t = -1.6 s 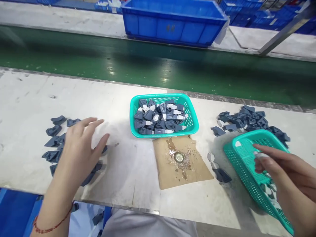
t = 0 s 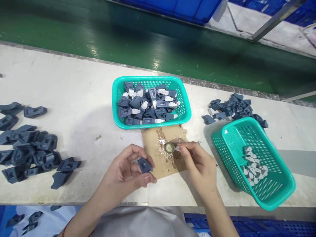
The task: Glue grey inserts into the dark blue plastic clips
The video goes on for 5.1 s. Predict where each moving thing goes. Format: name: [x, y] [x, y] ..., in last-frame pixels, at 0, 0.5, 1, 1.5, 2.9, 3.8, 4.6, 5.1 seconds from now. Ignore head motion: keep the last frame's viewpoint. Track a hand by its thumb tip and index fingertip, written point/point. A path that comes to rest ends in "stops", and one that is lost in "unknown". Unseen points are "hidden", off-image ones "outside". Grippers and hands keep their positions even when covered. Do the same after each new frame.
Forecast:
dark blue plastic clip: [144, 165] [147, 166] [143, 158] [149, 166] [152, 177] hidden [133, 103] [133, 103]
small grey insert: [178, 148] [162, 167] [177, 157] [175, 164] [162, 176] hidden [132, 94] [132, 94]
dark blue plastic clip: [49, 142] [49, 142] [49, 142] [49, 142] [49, 142] [49, 142] [49, 142] [65, 143]
small grey insert: hidden hidden hidden hidden hidden [251, 160] [215, 151] [187, 149]
left hand: [154, 172]/[146, 162] [151, 149]/[152, 162] [153, 162]/[149, 156] [155, 167]/[161, 162] [162, 181]/[151, 194] [135, 117]/[138, 93] [57, 139]/[52, 132] unknown
right hand: [181, 148]/[177, 149] [167, 169]/[164, 166] [184, 157]/[179, 155] [181, 161]/[178, 160] [164, 175]/[167, 188] [251, 160]/[243, 154] [217, 148]/[213, 146] [190, 143]/[182, 147]

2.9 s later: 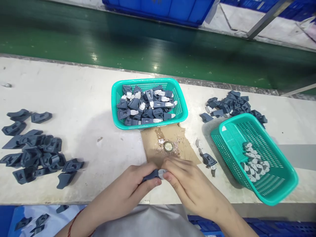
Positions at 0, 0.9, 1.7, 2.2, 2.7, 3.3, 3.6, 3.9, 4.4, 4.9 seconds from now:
dark blue plastic clip: [152, 174] hidden [131, 105] stops
small grey insert: [161, 174] hidden [130, 97] stops
dark blue plastic clip: [53, 144] [53, 144] [53, 144] [69, 145] [88, 145] [145, 161] [148, 164] [151, 163] [151, 165] [151, 169]
small grey insert: hidden [252, 156] [212, 147] [185, 146] [184, 148] [181, 146] [176, 148] [175, 147] [178, 150] [171, 159]
left hand: [161, 177]/[151, 190] [133, 118]/[135, 95] [61, 142]/[57, 135] unknown
right hand: [162, 171]/[166, 184] [252, 156]/[244, 150] [212, 144]/[210, 143] [187, 141]/[180, 145] [186, 144]/[178, 144] [182, 147]/[181, 146] [178, 149]/[176, 148] [177, 150]/[174, 149] [179, 149]/[179, 149] [174, 158]/[174, 157]

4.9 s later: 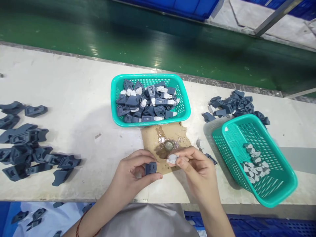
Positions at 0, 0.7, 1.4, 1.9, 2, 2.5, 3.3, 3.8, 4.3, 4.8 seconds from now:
dark blue plastic clip: [151, 169] [149, 168] [149, 176] [148, 177] [147, 179] [142, 100] hidden hidden hidden hidden
small grey insert: [172, 159] [159, 165] [158, 176] [157, 176] [160, 178] hidden hidden hidden hidden hidden
dark blue plastic clip: [36, 111] [36, 111] [36, 111] [36, 111] [36, 111] [36, 111] [36, 111] [31, 113] [86, 134] [152, 160]
small grey insert: hidden hidden hidden hidden hidden [251, 150] [223, 149] [193, 148] [183, 146] [173, 147]
left hand: [164, 175]/[160, 168] [160, 170]/[159, 168] [154, 179]/[161, 172] [153, 181]/[160, 175] [151, 182]/[160, 176] [145, 125]/[147, 106] [89, 124]/[86, 111] [47, 112]/[41, 113] [89, 131]/[93, 126] [155, 163]/[158, 155]
right hand: [175, 158]/[175, 157] [161, 167]/[160, 167] [159, 179]/[161, 184] [158, 180]/[159, 184] [176, 178]/[171, 181] [250, 150]/[245, 144] unknown

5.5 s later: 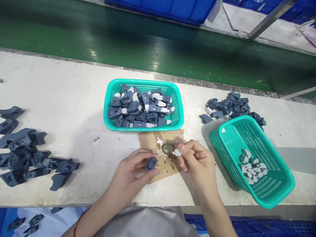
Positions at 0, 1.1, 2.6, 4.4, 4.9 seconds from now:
dark blue plastic clip: [151, 164] [152, 170] [132, 139] hidden hidden
small grey insert: [177, 152] [160, 165] [144, 136] hidden hidden
left hand: [159, 169]/[158, 161] [165, 173]/[156, 173] [137, 143]/[146, 129] unknown
right hand: [179, 144]/[182, 156] [160, 163]/[165, 175] [227, 162]/[222, 165] [192, 145]/[193, 141] [192, 146]/[189, 143]

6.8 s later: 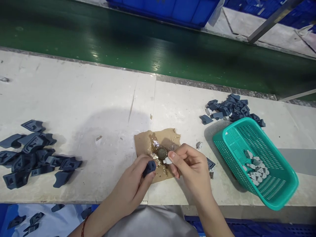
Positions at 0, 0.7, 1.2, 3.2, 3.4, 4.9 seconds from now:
dark blue plastic clip: [150, 168] [151, 169] [151, 172] [123, 168] stops
small grey insert: [168, 160] [157, 165] hidden [133, 165] stops
dark blue plastic clip: [71, 163] [71, 163] [71, 163] [69, 161] [90, 160] [152, 169]
small grey insert: hidden hidden hidden [220, 148] [185, 148] [164, 163]
left hand: [152, 169]/[158, 168] [154, 171]/[158, 172] [154, 174]/[155, 181] [71, 166]/[80, 155] [95, 163]/[99, 153] [156, 174]/[159, 166]
right hand: [168, 151]/[175, 165] [157, 160]/[167, 175] [159, 165]/[159, 178] [222, 143]/[217, 145] [188, 145]/[184, 147] [167, 156]/[169, 168]

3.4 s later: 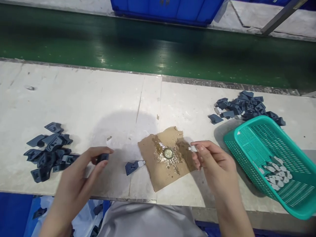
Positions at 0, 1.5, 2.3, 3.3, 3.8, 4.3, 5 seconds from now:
dark blue plastic clip: [102, 158] [161, 168] [159, 170] [160, 173] [150, 182] [118, 164] [120, 162]
small grey insert: [193, 148] [172, 162] [166, 165] [169, 177] [155, 193] [121, 162] [124, 171]
left hand: [107, 161]/[110, 152] [164, 173]/[167, 166] [162, 174]/[168, 168] [159, 178]/[168, 168] [150, 184]/[157, 177] [130, 156]/[128, 165] [133, 168]/[133, 163]
right hand: [197, 145]/[192, 147] [175, 156]/[177, 167] [166, 162]/[166, 172] unknown

